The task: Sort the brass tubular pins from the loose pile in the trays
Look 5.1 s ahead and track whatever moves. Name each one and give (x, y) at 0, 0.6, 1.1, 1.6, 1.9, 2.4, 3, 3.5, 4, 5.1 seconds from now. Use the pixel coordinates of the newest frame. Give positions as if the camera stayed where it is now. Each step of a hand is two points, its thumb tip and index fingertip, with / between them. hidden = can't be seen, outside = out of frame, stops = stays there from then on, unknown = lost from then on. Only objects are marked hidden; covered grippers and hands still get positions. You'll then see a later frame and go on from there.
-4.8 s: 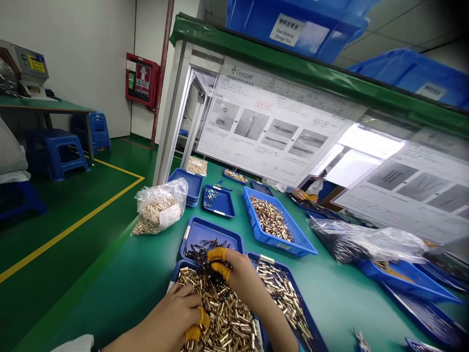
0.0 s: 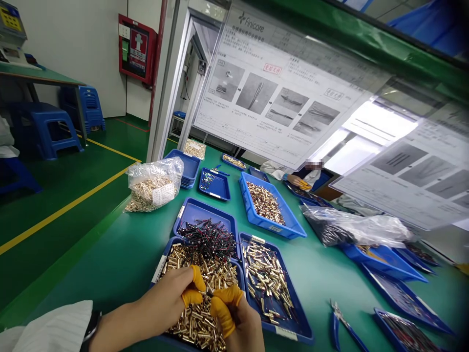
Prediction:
brass tubular pin: hidden hidden hidden hidden (205, 278) (204, 274) (203, 269) (204, 282) (204, 284) (207, 291)
small black wired component: hidden hidden hidden hidden (210, 277) (210, 281) (210, 286) (209, 285) (208, 287) hidden
left hand: (188, 293)/(198, 297) (187, 302)/(196, 309) (173, 298)/(188, 295) (195, 292)/(200, 295) (201, 281)/(207, 281) (197, 282)/(201, 286) (199, 272)/(203, 271) (202, 280)/(206, 283) (198, 285)/(206, 284) (199, 290)/(204, 294)

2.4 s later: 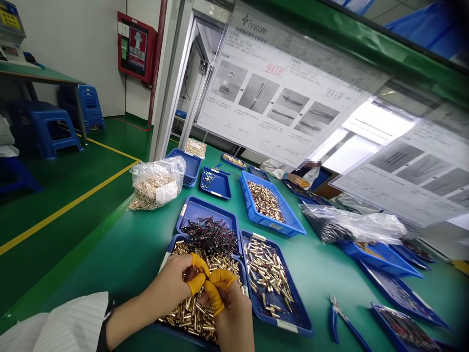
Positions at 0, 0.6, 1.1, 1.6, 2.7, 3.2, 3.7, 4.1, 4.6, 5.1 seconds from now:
brass tubular pin: (208, 270) (207, 265) (209, 277) (208, 279) (211, 286) (226, 287) (244, 289) hidden hidden hidden
left hand: (201, 278)/(205, 281) (204, 268)/(207, 267) (206, 275)/(211, 278) (203, 280)/(210, 279) (203, 286)/(208, 289) (190, 292)/(197, 310) (203, 286)/(205, 284) (176, 286)/(186, 297) (190, 288)/(197, 301) (201, 280)/(208, 281)
right hand: (208, 281)/(206, 282) (209, 283)/(214, 281) (214, 287)/(210, 281) (215, 290)/(209, 283) (215, 287)/(216, 297) unknown

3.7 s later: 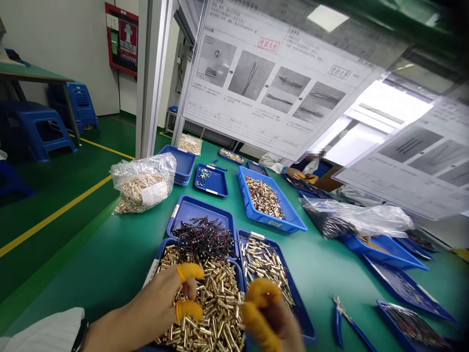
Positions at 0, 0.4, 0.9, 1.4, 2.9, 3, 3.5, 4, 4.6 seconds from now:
brass tubular pin: hidden hidden hidden (198, 292) hidden hidden (192, 313) hidden hidden
left hand: (192, 298)/(194, 296) (162, 298)/(172, 313) (177, 301)/(183, 317) (190, 292)/(197, 293) (180, 308)/(195, 315) (178, 304)/(193, 313) (170, 306)/(182, 316) (190, 321)/(206, 302) (188, 296)/(197, 300)
right hand: (240, 301)/(245, 299) (209, 285)/(198, 283) (211, 289)/(204, 296) (202, 310)/(206, 291) (194, 306)/(197, 315) (198, 306)/(197, 312) (192, 307)/(188, 309) (252, 290)/(260, 294) (230, 276)/(228, 268)

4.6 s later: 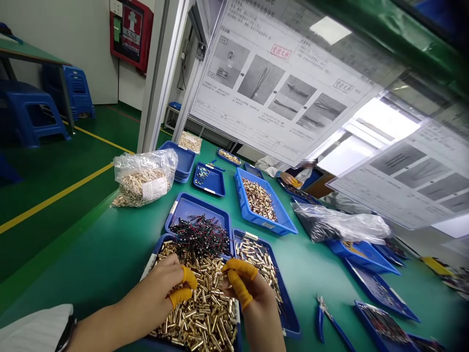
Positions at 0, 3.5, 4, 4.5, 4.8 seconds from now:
small black wired component: hidden hidden hidden (210, 255) (207, 266)
left hand: (185, 290)/(194, 294) (195, 312)/(197, 317) (171, 307)/(188, 312) (185, 291)/(185, 302) (192, 285)/(194, 289)

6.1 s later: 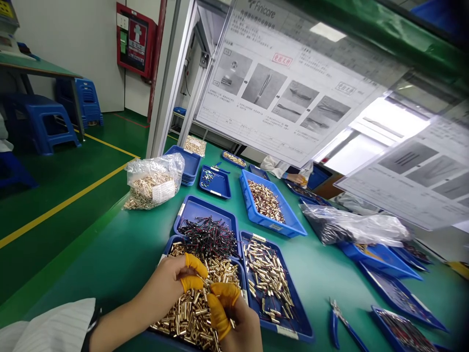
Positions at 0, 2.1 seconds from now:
left hand: (202, 282)/(206, 276) (170, 307)/(184, 317)
right hand: (207, 294)/(205, 295) (263, 270)/(265, 265)

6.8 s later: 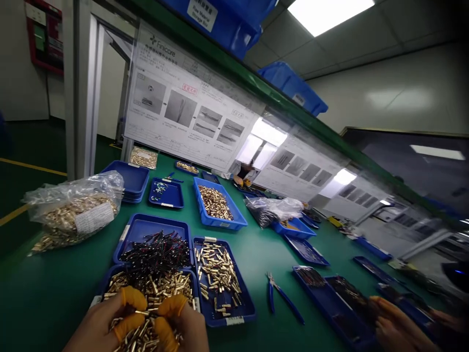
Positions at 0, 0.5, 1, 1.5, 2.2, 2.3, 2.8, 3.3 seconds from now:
brass tubular pin: (144, 313) (147, 341) hidden hidden hidden hidden hidden hidden
brass tubular pin: hidden hidden hidden hidden hidden hidden (148, 301) (152, 312)
small black wired component: hidden hidden hidden hidden (173, 289) (169, 290) (153, 309) hidden
left hand: (140, 312)/(143, 309) (135, 335)/(137, 348) outside/(149, 343) (131, 347)/(150, 347) (141, 310)/(139, 321) (143, 309)/(142, 317) (141, 295)/(139, 300) (145, 316)/(148, 322)
right hand: (156, 318)/(157, 318) outside/(150, 335) (199, 275)/(197, 273) (178, 272)/(173, 275) (173, 300)/(174, 298) (169, 304)/(171, 300) (152, 316)/(155, 307) (150, 319)/(150, 319)

